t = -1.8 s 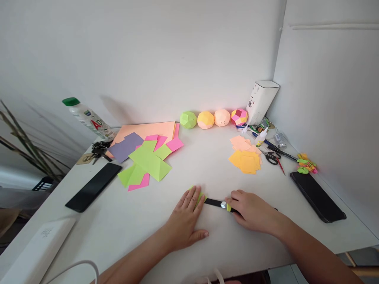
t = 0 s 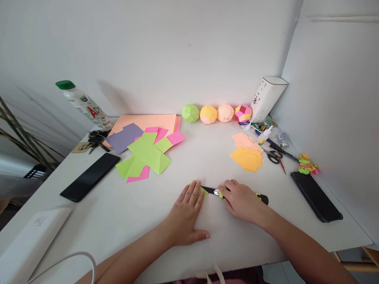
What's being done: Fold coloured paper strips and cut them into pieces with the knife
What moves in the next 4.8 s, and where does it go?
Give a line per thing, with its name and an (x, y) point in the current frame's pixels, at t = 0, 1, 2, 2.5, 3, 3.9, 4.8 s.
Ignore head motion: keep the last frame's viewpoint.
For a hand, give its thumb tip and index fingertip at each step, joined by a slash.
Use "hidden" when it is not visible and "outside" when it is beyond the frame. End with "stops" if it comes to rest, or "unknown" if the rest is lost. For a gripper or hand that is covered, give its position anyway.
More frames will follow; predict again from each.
black and lime utility knife: (231, 196) (229, 184) (238, 201) (238, 201) (238, 201) (238, 202) (237, 207)
left hand: (210, 235)/(206, 191) (209, 224)/(203, 191) (194, 191)/(198, 194) (197, 202)/(202, 187) (197, 201)/(202, 188) (194, 193)/(195, 197) (199, 200)/(203, 192)
right hand: (225, 196)/(217, 187) (226, 185)/(219, 175) (240, 202)/(223, 197) (240, 203)/(223, 198) (240, 202)/(224, 198) (241, 204)/(224, 199) (238, 209)/(224, 202)

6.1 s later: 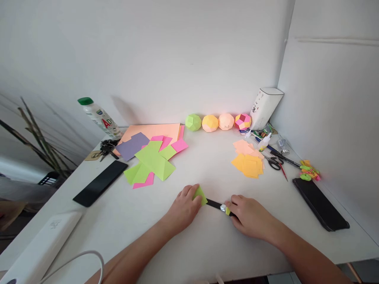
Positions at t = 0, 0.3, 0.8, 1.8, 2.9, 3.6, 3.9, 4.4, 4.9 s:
black and lime utility knife: (235, 215) (234, 211) (227, 206) (224, 201) (242, 198) (237, 196) (237, 196) (241, 195) (242, 192)
left hand: (197, 202)/(198, 203) (198, 201)/(197, 204) (199, 200)/(199, 201) (200, 200)/(199, 202) (193, 196)/(196, 200) (197, 201)/(194, 200) (191, 193)/(194, 198) (192, 203)/(203, 192) (195, 205)/(195, 204)
right hand: (233, 215)/(224, 207) (233, 213)/(222, 202) (228, 208)/(218, 197) (223, 200)/(214, 190) (244, 201)/(229, 198) (237, 199)/(223, 194) (237, 200)/(224, 195) (241, 197)/(228, 193) (243, 195)/(231, 189)

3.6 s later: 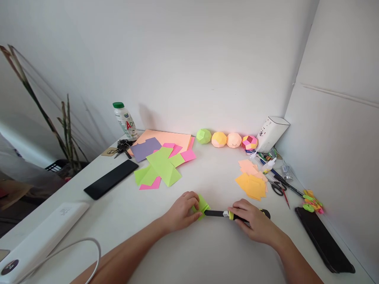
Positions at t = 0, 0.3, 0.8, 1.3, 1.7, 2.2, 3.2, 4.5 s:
left hand: (199, 213)/(196, 212) (194, 205)/(196, 210) (193, 215)/(206, 205) (195, 217)/(195, 217) (195, 212)/(200, 210) (198, 217)/(202, 207) (194, 207)/(197, 208) (195, 216)/(197, 211)
right hand: (238, 219)/(225, 211) (238, 219)/(225, 212) (242, 217)/(230, 211) (244, 215)/(232, 207) (241, 220)/(228, 213) stops

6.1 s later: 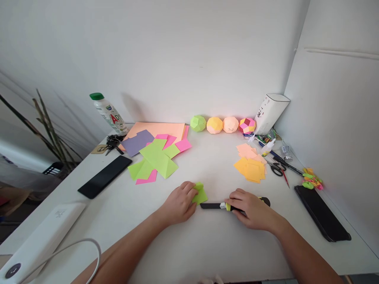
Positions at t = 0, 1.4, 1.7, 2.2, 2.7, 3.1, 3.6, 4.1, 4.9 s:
black and lime utility knife: (235, 207) (231, 221) (230, 221) (231, 221) (233, 218) (234, 217) (230, 212) (226, 206) (221, 199)
left hand: (192, 203)/(197, 198) (193, 203)/(205, 197) (196, 209)/(205, 197) (192, 200)/(197, 204) (193, 202)/(202, 198) (193, 200)/(197, 202) stops
right hand: (236, 209)/(222, 205) (234, 222)/(224, 216) (233, 221)/(223, 215) (233, 221)/(224, 215) (237, 218)/(226, 210) (237, 217)/(225, 208) (231, 212)/(222, 203) (226, 206)/(218, 198) (219, 199)/(213, 190)

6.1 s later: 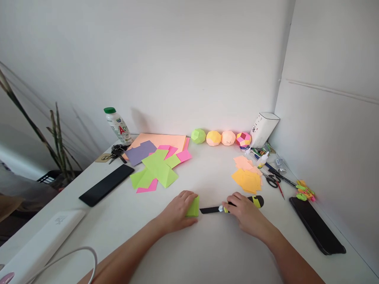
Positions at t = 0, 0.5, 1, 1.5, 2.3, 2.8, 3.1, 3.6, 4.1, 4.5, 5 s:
black and lime utility knife: (233, 207) (226, 204) (231, 201) (231, 201) (231, 201) (231, 201) (231, 201) (231, 201) (231, 201) (246, 189) (263, 190)
small folded green paper pieces: (192, 207) (191, 195) (202, 215) (209, 218) (205, 227) (207, 224) (209, 218) (250, 177) (249, 182) stops
left hand: (193, 218)/(199, 198) (191, 198)/(193, 199) (205, 210)/(196, 216) (205, 211)/(204, 217) (206, 226)/(206, 231) (208, 221)/(209, 228) (208, 217)/(211, 206) (177, 186)/(179, 181) (168, 187)/(173, 181) (164, 192)/(175, 178) (164, 189)/(174, 177)
right hand: (240, 212)/(221, 206) (232, 207)/(216, 200) (222, 207)/(216, 202) (215, 210)/(218, 218) (212, 220)/(206, 223) (211, 218)/(207, 217) (212, 218)/(209, 214) (252, 180)/(251, 178) (234, 203)/(224, 195) (246, 191)/(241, 184) (257, 190)/(255, 185)

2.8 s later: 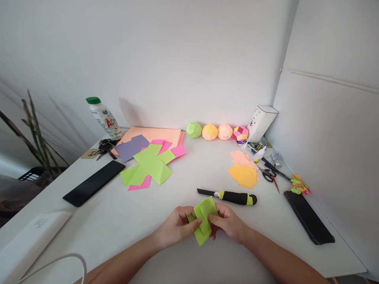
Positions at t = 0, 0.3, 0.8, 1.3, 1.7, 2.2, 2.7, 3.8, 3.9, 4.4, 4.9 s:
black and lime utility knife: (228, 196) (228, 196) (228, 196) (228, 196) (243, 184) (259, 184) stops
small folded green paper pieces: (203, 220) (206, 213) (247, 172) (246, 176) stops
wide green paper strip: (153, 165) (153, 165) (153, 165) (154, 166) (155, 167) (155, 167) (206, 212) (202, 218) (201, 218) (199, 218) (194, 217)
left hand: (204, 219)/(206, 225) (204, 215)/(207, 202) (172, 182)/(175, 176) (162, 183)/(168, 177) (158, 188)/(170, 174) (159, 185)/(169, 173) (202, 214)/(208, 215) (211, 252)/(212, 245) (213, 253)/(211, 249) (216, 255)/(210, 229) (219, 260)/(210, 227)
right hand: (207, 215)/(204, 213) (209, 215)/(205, 210) (249, 175)/(248, 173) (231, 198)/(221, 191) (243, 186)/(237, 179) (254, 184)/(252, 179) (217, 213)/(212, 195) (213, 209)/(205, 205) (213, 209)/(204, 204) (211, 211)/(203, 205) (207, 210)/(200, 203)

